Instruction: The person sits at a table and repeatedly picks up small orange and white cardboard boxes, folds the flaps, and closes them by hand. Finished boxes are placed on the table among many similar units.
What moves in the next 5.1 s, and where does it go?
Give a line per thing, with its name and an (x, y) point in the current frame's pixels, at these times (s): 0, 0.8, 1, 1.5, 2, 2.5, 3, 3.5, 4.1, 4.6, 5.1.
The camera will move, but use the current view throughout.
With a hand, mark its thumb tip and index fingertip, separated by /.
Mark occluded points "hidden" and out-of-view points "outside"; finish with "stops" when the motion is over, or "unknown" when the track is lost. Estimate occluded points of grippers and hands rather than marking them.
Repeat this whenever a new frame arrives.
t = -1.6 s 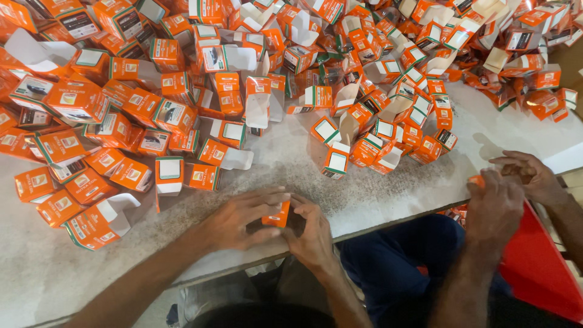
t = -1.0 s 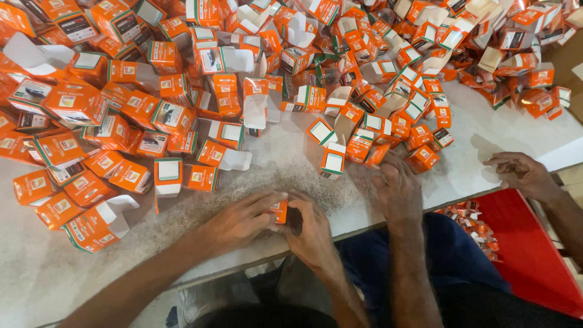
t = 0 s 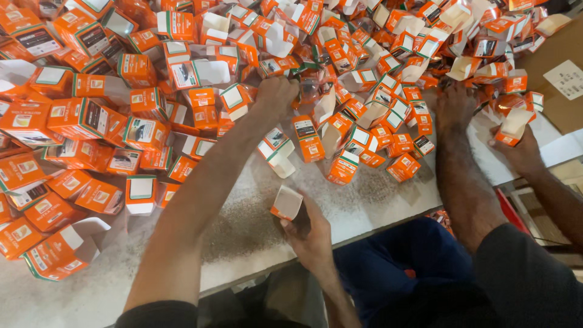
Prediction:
small orange and white box: (286, 204) (268, 219) (264, 216) (261, 213) (260, 213) (264, 217) (266, 218) (266, 219) (115, 165) stops
small orange and white box: (276, 149) (276, 149) (276, 149) (276, 149) (276, 149) (276, 149) (276, 149) (276, 149) (276, 149) (308, 199) (274, 207)
orange and clear plastic packet: (296, 84) (262, 228) (255, 220) (259, 216) (257, 218) hidden hidden hidden hidden hidden hidden
left hand: (288, 106)/(293, 87) (250, 227)/(259, 218) (253, 231)/(256, 219) (258, 213)/(258, 196) (244, 222)/(264, 204) (253, 220)/(263, 204) (255, 232)/(259, 220) (252, 243)/(252, 232) (241, 176)/(259, 155) (284, 226)/(297, 204) (318, 106)/(315, 89)
right hand: (283, 221)/(299, 189) (265, 235)/(265, 209) (258, 237)/(266, 210) (256, 235)/(277, 205) (256, 234)/(260, 210) (259, 234)/(263, 213) (259, 233)/(282, 219) (260, 233)/(281, 217) (252, 236)/(273, 199) (294, 208)/(308, 184) (264, 224)/(283, 192)

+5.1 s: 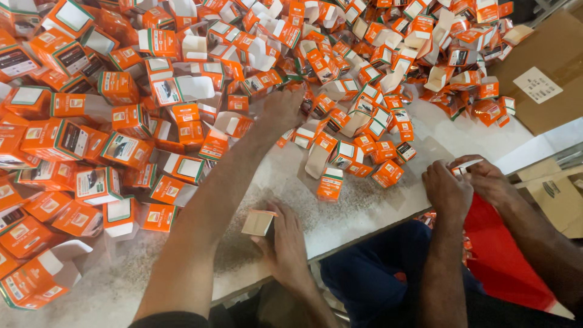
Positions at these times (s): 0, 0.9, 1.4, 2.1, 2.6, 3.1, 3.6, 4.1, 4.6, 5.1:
small orange and white box: (259, 223) (259, 222) (252, 217) (248, 223) (250, 224) (247, 232) (253, 230) (163, 179) (93, 155) (93, 155)
small orange and white box: (330, 184) (330, 184) (330, 184) (330, 184) (330, 184) (330, 184) (330, 184) (330, 191) (324, 195) (311, 205)
orange and clear plastic packet: (301, 94) (264, 227) (252, 221) (249, 226) (251, 225) hidden hidden hidden hidden hidden
left hand: (303, 117)/(299, 101) (251, 242)/(258, 217) (249, 230)/(246, 220) (247, 219)/(251, 212) (244, 218)/(246, 219) (245, 245)/(254, 224) (240, 245)/(250, 238) (171, 197)/(176, 183) (298, 87)/(302, 83) (316, 85)/(308, 62)
right hand: (253, 237)/(271, 204) (251, 245)/(258, 225) (249, 246)/(257, 217) (248, 243)/(265, 215) (254, 243)/(255, 222) (251, 241)/(266, 222) (250, 240)/(272, 225) (301, 206)/(320, 182) (335, 206)/(334, 183) (299, 225)/(301, 195)

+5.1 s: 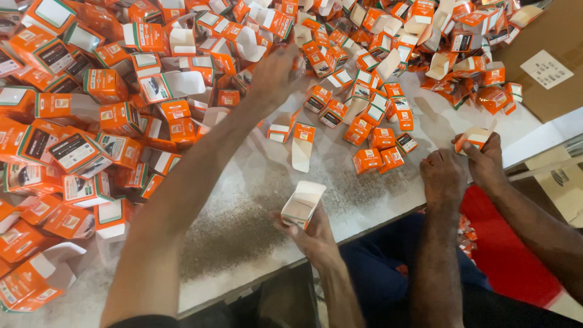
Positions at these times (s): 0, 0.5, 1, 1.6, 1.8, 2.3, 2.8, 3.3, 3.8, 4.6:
small orange and white box: (302, 205) (250, 230) (249, 227) (247, 224) (249, 225) (252, 229) (254, 228) (243, 228) (64, 155) (64, 155)
small orange and white box: (302, 145) (302, 145) (302, 145) (302, 145) (302, 145) (302, 145) (302, 145) (302, 145) (296, 145) (273, 200)
orange and clear plastic packet: (298, 66) (236, 251) (245, 233) (244, 229) (245, 228) hidden hidden hidden hidden hidden
left hand: (308, 77)/(298, 53) (229, 265)/(223, 264) (247, 247)/(248, 227) (243, 221)/(239, 217) (229, 229)/(245, 221) (239, 233)/(253, 216) (244, 245)/(247, 237) (233, 245)/(240, 231) (236, 113)/(234, 103) (282, 71)/(290, 53)
right hand: (292, 225)/(295, 193) (247, 242)/(252, 220) (246, 247)/(252, 224) (246, 248)/(252, 221) (247, 248)/(250, 225) (245, 248)/(250, 229) (245, 245)/(269, 230) (253, 243)/(261, 209) (307, 147)/(294, 129) (271, 221)/(277, 191)

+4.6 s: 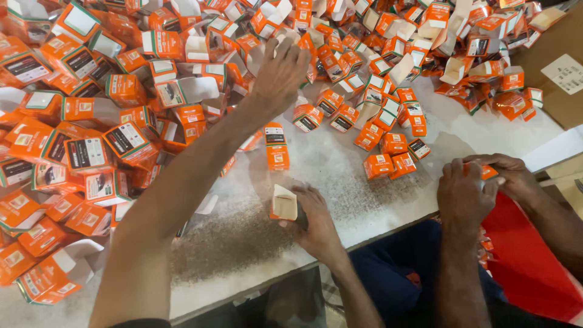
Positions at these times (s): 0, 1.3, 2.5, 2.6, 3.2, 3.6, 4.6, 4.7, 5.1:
small orange and white box: (283, 203) (265, 224) (258, 216) (257, 217) (255, 220) (257, 232) (231, 203) (152, 153) (43, 146)
left hand: (294, 76)/(303, 60) (242, 248)/(245, 231) (247, 224)/(246, 210) (245, 224)/(244, 211) (244, 221)/(249, 218) (245, 260)/(249, 237) (199, 241)/(205, 225) (140, 187)/(127, 168) (219, 171)/(203, 147)
right hand: (281, 224)/(288, 195) (255, 245)/(259, 227) (246, 249)/(266, 217) (248, 249)/(254, 218) (247, 250)/(242, 225) (250, 252)/(261, 229) (244, 253)/(267, 209) (246, 250)/(258, 217) (243, 251)/(261, 209)

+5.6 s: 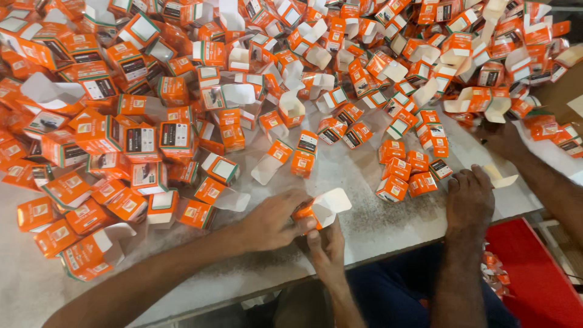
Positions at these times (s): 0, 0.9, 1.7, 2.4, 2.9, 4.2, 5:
small orange and white box: (319, 210) (292, 216) (294, 217) (289, 220) (286, 218) (288, 226) (235, 178)
left hand: (315, 222)/(309, 204) (345, 73)/(348, 41) (275, 239)/(281, 221) (279, 235)/(285, 222) (288, 218)/(282, 208) (280, 241)/(286, 224) (223, 206)/(233, 189)
right hand: (310, 228)/(315, 201) (294, 229)/(309, 206) (284, 241)/(295, 217) (282, 239)/(297, 216) (288, 240)/(306, 211) (286, 237)/(304, 220) (291, 211)/(307, 181)

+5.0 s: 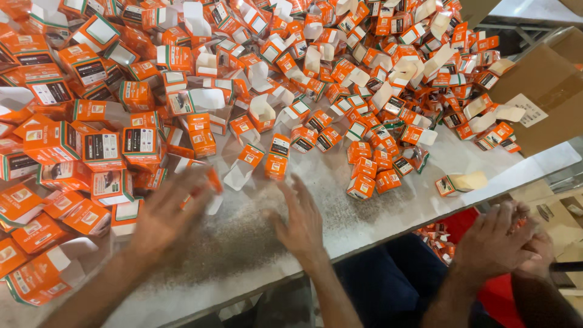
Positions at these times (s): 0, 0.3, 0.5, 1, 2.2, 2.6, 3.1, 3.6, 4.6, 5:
small orange and white box: (278, 157) (284, 151) (295, 173) (294, 203) hidden hidden (307, 190) (295, 194) (271, 167) (276, 174)
left hand: (197, 210)/(206, 191) (113, 104)/(94, 78) (191, 107)/(191, 81) (325, 83)/(328, 70) (413, 89)/(433, 57) (406, 81)/(419, 73) (354, 103)/(378, 100) (292, 119)/(308, 106) (351, 111)/(368, 96) (325, 147)/(326, 139)
right hand: (267, 211)/(280, 180) (272, 180)/(276, 152) (296, 179)/(305, 154) (366, 198)/(398, 180) (453, 181)/(451, 175) (444, 180)/(448, 179) (304, 199)/(327, 172) (291, 209)/(307, 181) (268, 176)/(286, 148) (271, 189)/(287, 160)

